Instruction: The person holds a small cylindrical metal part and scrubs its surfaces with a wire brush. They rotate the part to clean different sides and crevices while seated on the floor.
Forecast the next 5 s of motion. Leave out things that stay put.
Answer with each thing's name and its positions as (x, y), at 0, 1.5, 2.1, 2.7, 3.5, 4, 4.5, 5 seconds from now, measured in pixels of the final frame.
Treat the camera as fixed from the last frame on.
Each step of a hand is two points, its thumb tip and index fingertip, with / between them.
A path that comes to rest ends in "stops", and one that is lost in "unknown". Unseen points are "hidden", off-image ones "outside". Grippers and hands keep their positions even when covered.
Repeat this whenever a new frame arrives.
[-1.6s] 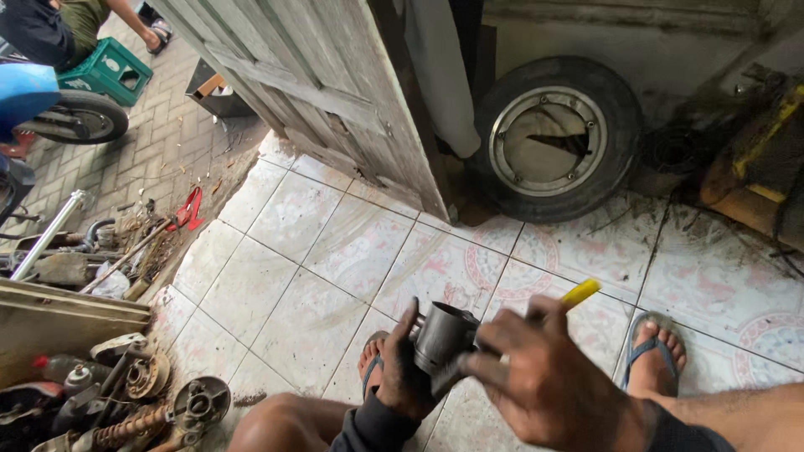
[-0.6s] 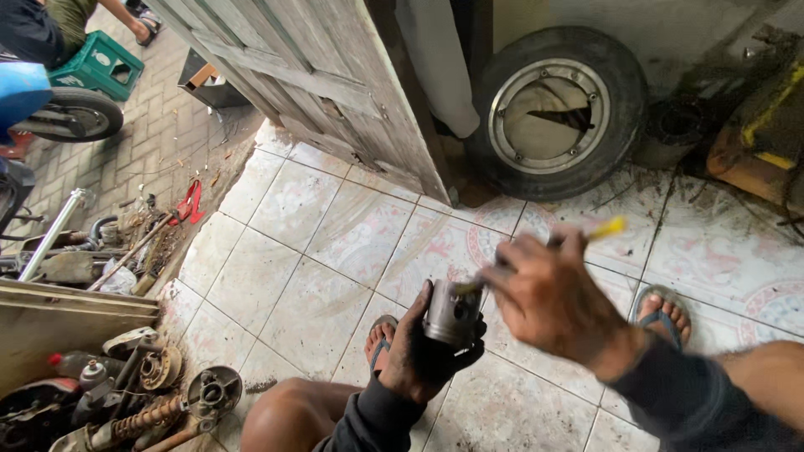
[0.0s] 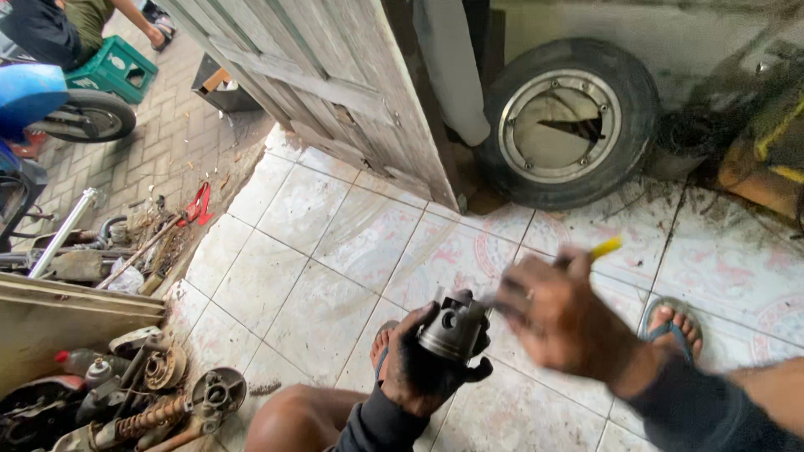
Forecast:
dark metal piston with pin: (452, 331) (469, 324) (462, 326) (468, 333) (474, 344) (468, 341) stops
yellow-handled wire brush: (543, 280) (575, 263) (574, 255) (586, 231) (531, 301) (536, 293) (586, 249) (564, 284)
left hand: (435, 304)/(464, 296) (486, 344)/(490, 304) (443, 300)/(485, 307) (446, 302)/(474, 310) (460, 305)/(482, 322) (458, 312)/(490, 331) (458, 324)/(501, 323) (449, 315)/(505, 323)
right hand: (507, 315)/(489, 306) (526, 305)/(514, 291) (535, 294)/(501, 283) (530, 260)/(527, 258) (507, 337)/(480, 325) (506, 337)/(486, 330) (539, 277)/(536, 275) (529, 318)/(521, 320)

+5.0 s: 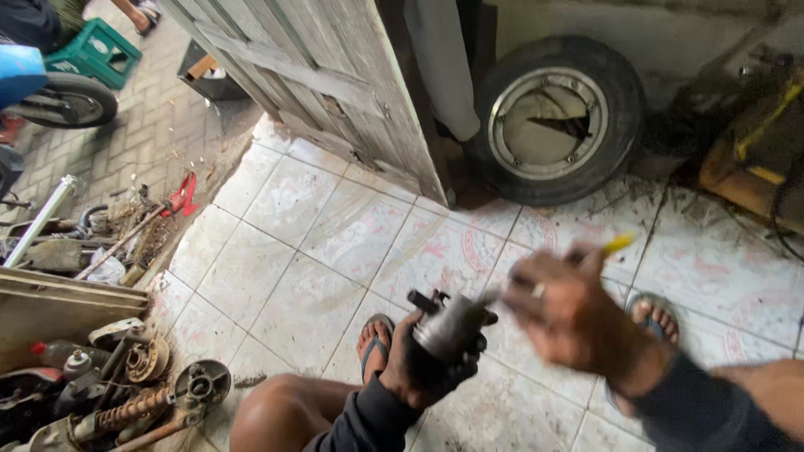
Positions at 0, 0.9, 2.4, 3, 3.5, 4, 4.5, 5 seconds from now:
dark metal piston with pin: (450, 328) (466, 300) (474, 331) (478, 340) (459, 338) (460, 312) (429, 322) (448, 349)
yellow-handled wire brush: (548, 275) (614, 231) (562, 238) (565, 219) (495, 297) (626, 209) (591, 249) (551, 363)
left hand: (434, 306)/(490, 315) (437, 281)/(475, 283) (471, 297)/(486, 334) (472, 305)/(509, 332) (455, 304)/(465, 329) (427, 297)/(451, 305) (439, 361)/(416, 288) (466, 382)/(424, 312)
right hand: (512, 309)/(505, 311) (560, 251)/(566, 246) (520, 273)/(507, 270) (530, 252)/(522, 262) (473, 348)/(463, 337) (569, 210)/(572, 198) (574, 259)/(567, 244) (560, 373)/(501, 331)

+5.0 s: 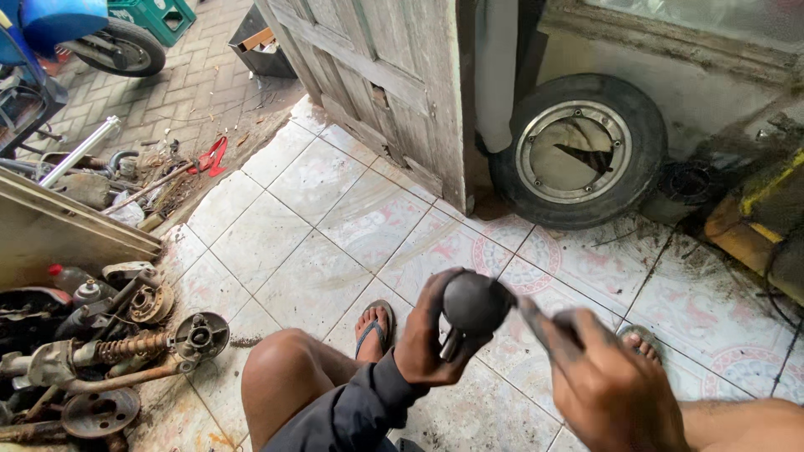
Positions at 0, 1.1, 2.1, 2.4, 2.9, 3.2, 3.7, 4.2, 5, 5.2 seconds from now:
dark metal piston with pin: (475, 308) (473, 339) (438, 305) (438, 300) (441, 306) (446, 307) (455, 309) (451, 301) stops
yellow-handled wire brush: (563, 330) (577, 275) (518, 262) (525, 250) (510, 280) (531, 268) (543, 276) (530, 284) (547, 267) (551, 266)
left hand: (485, 337)/(459, 274) (478, 364)/(462, 298) (413, 284)/(433, 286) (415, 291)/(425, 278) (415, 282)/(449, 285) (417, 276)/(456, 284) (427, 282)/(459, 287) (426, 283)/(439, 287) (419, 270)/(439, 282) (424, 269)/(465, 282)
right hand: (568, 341)/(525, 297) (564, 271)/(549, 251) (473, 284)/(493, 283) (481, 270)/(501, 277) (467, 298)/(494, 300) (490, 278)/(506, 284) (493, 291)/(513, 283) (483, 294)/(513, 301) (499, 278)/(522, 280) (513, 273)/(537, 282)

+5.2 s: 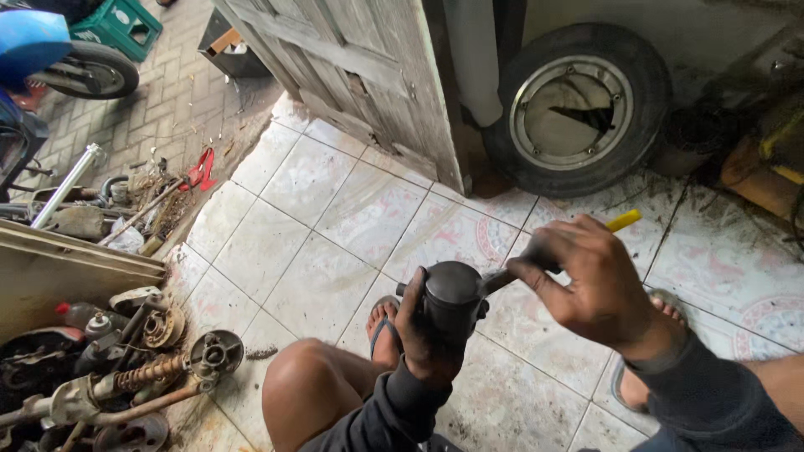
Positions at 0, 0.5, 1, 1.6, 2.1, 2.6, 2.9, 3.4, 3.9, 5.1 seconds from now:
yellow-handled wire brush: (553, 256) (550, 260) (550, 264) (563, 260) (565, 257) (545, 273) (535, 289) (550, 274) (553, 265) (564, 269)
left hand: (418, 271)/(464, 279) (424, 275)/(452, 277) (419, 271)/(455, 277) (433, 277)/(478, 290) (420, 286)/(449, 284) (413, 287)/(423, 278) (431, 295)/(439, 286) (427, 278)/(470, 285) (426, 276)/(457, 281) (419, 274)/(444, 289)
right hand: (511, 269)/(539, 275) (496, 274)/(528, 278) (496, 279)/(524, 287) (515, 273)/(537, 281) (514, 267)/(544, 275) (494, 283)/(523, 290) (486, 303)/(518, 310) (495, 284)/(528, 295) (502, 275)/(529, 284) (513, 276)/(544, 288)

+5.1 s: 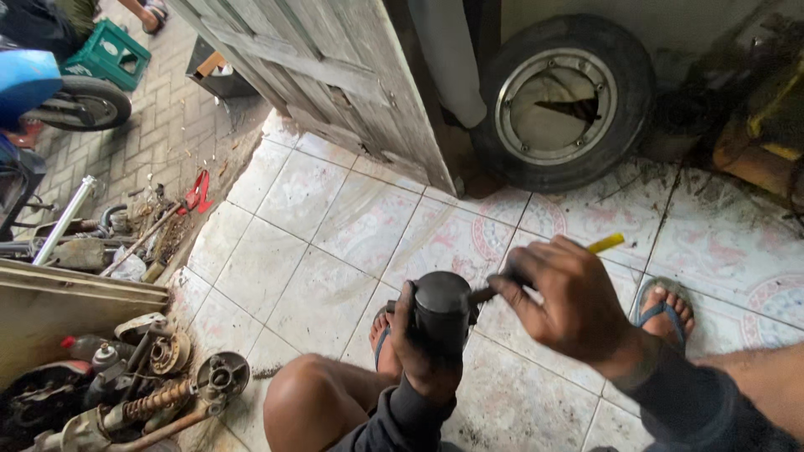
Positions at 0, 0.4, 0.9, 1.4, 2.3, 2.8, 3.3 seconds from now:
yellow-handled wire brush: (541, 270) (545, 261) (549, 266) (546, 277) (550, 269) (565, 226) (572, 258)
left hand: (405, 283)/(430, 296) (409, 282)/(431, 290) (412, 285)/(445, 285) (457, 323)/(420, 298) (414, 293)/(444, 299) (405, 276)/(463, 293) (413, 280)/(464, 280)
right hand: (491, 281)/(523, 291) (491, 273)/(517, 278) (493, 277)/(524, 283) (483, 293)/(518, 301) (497, 280)/(525, 288) (549, 221)/(554, 227) (557, 253)/(565, 260)

